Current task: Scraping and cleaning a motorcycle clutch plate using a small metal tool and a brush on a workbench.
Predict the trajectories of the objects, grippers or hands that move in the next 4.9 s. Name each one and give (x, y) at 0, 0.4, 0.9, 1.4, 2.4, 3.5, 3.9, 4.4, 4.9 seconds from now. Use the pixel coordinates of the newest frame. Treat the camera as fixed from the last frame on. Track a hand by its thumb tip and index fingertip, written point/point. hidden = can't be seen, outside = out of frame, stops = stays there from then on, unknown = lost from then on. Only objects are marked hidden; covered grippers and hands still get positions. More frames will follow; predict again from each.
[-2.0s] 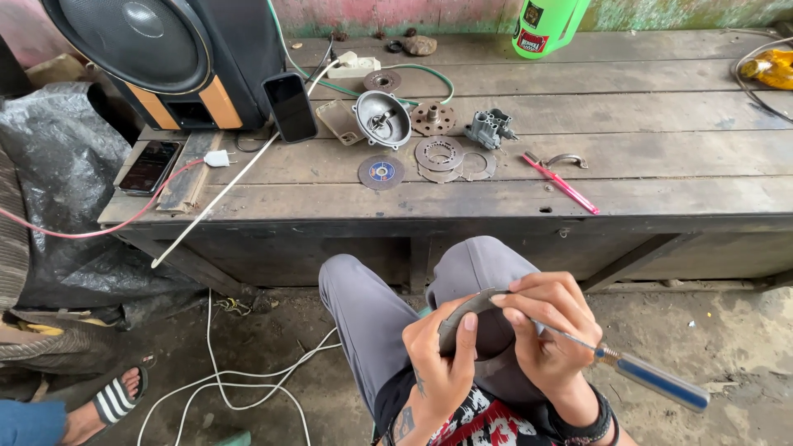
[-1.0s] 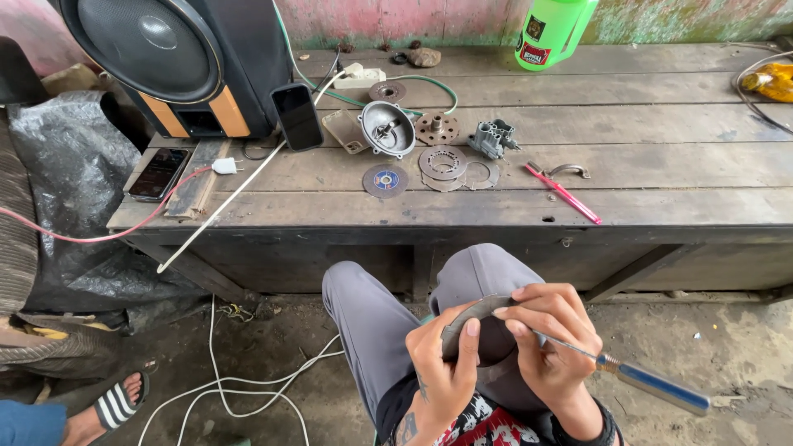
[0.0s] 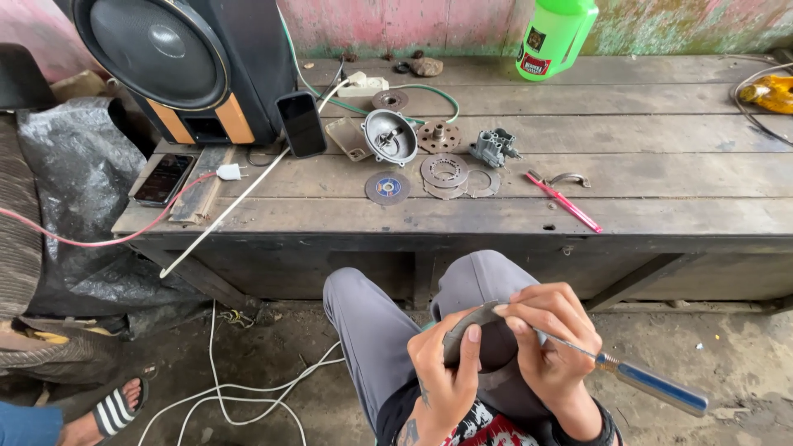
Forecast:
blue-handled screwdriver: (606, 363) (606, 366) (608, 373) (610, 370) (613, 377) (610, 375) (611, 374) (612, 377) (615, 380)

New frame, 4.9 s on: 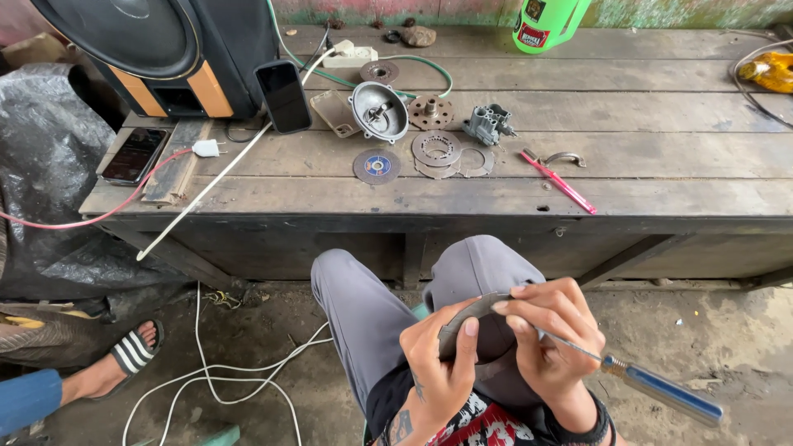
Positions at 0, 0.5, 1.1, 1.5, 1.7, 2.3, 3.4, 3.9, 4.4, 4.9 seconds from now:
blue-handled screwdriver: (612, 365) (611, 362) (650, 375) (622, 349) (619, 348) (617, 356) (627, 341) (617, 356) (630, 338) (617, 352)
left hand: (476, 320)/(483, 306) (475, 321)/(481, 307) (452, 330)/(468, 306) (463, 357)/(451, 298) (462, 334)/(462, 293) (459, 330)/(472, 296) (461, 326)/(473, 295) stops
right hand: (503, 311)/(501, 308) (503, 308)/(501, 304) (546, 323)/(533, 323) (521, 306)/(515, 307) (517, 305)/(513, 306) (517, 309)/(512, 310) (523, 295)/(518, 297) (517, 304)/(513, 304) (525, 292)/(519, 295) (518, 298)/(512, 302)

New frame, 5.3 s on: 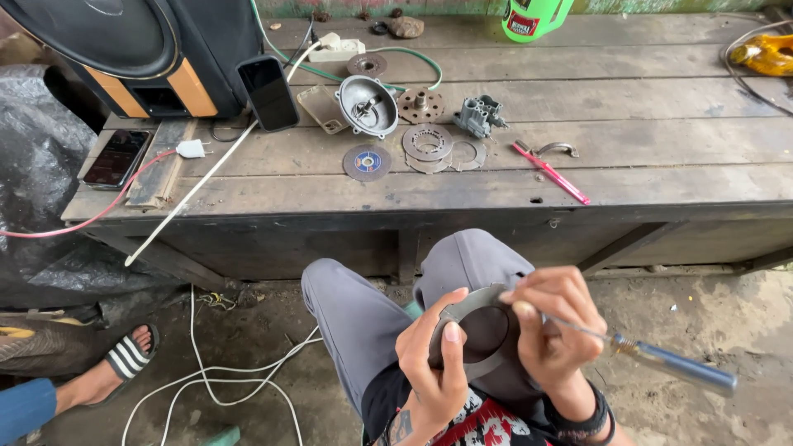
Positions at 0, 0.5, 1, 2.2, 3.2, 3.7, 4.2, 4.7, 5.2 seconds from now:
blue-handled screwdriver: (618, 343) (615, 346) (612, 357) (599, 354) (606, 344) (605, 346) (608, 348) (604, 350) (612, 346)

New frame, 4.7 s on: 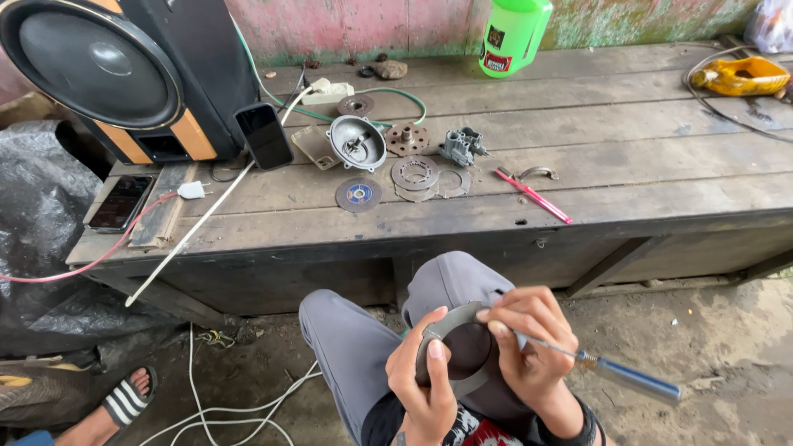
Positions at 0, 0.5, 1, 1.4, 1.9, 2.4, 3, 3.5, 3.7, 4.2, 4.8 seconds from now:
blue-handled screwdriver: (582, 358) (588, 354) (584, 358) (587, 359) (590, 345) (582, 354) (590, 347) (583, 358) (589, 345) (584, 355) (589, 337)
left hand: (436, 342)/(443, 315) (440, 344)/(444, 317) (441, 342)/(440, 315) (441, 343)/(445, 315) (443, 343)/(428, 323) (440, 340)/(438, 312) (440, 341)/(445, 313) (439, 339)/(439, 313) (441, 341)/(433, 317) (441, 339)/(422, 321) (444, 346)/(450, 317)
right hand: (489, 317)/(484, 314) (493, 311)/(489, 311) (492, 318)/(486, 317) (492, 316)/(488, 316) (494, 306)/(489, 306) (489, 316)/(485, 315) (493, 308)/(489, 307) (490, 316)/(486, 314) (492, 306)/(489, 306) (488, 315)/(485, 314) (500, 300)/(496, 299)

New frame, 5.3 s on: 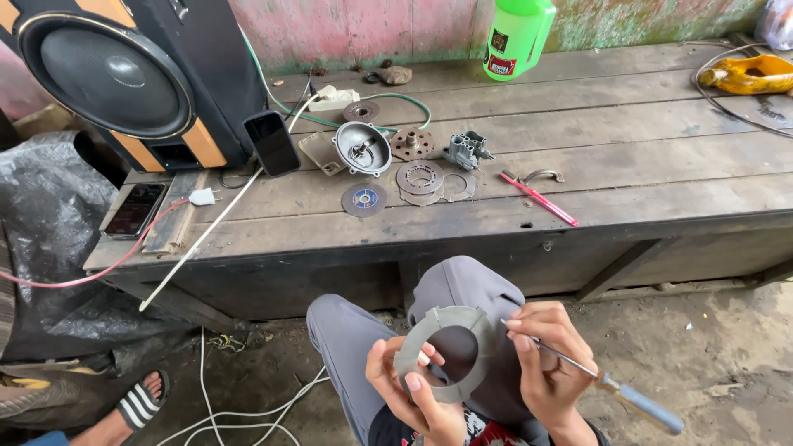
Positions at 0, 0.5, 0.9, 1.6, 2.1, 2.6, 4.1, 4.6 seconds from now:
blue-handled screwdriver: (598, 378) (556, 401) (562, 398) (569, 393) (565, 396) (563, 402) (557, 399) (569, 393)
left hand: (411, 375)/(387, 338) (428, 375)/(417, 333) (425, 363)/(429, 326) (424, 366)/(426, 331) (419, 370)/(419, 338) (423, 370)/(423, 340) (409, 351)/(419, 307) (419, 359)/(437, 321)
right hand: (512, 333)/(511, 332) (506, 360)/(499, 345) (499, 359)/(507, 355) (512, 342)/(521, 356) (507, 341)/(514, 355) (506, 342)/(515, 359) (484, 358)/(492, 350) (498, 352)/(514, 357)

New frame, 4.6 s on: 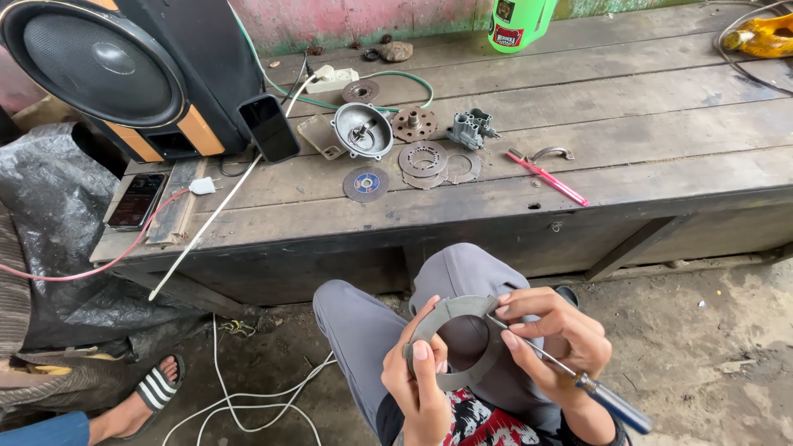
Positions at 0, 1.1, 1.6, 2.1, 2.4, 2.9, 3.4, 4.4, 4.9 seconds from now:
blue-handled screwdriver: (577, 377) (562, 389) (571, 382) (571, 384) (562, 392) (562, 388) (566, 384) (573, 381) (574, 382)
right hand: (504, 336)/(520, 341) (499, 325)/(517, 343) (503, 321)/(520, 340) (502, 322)/(521, 341) (498, 329)/(516, 346) (498, 325)/(517, 343) (501, 321)/(519, 339) stops

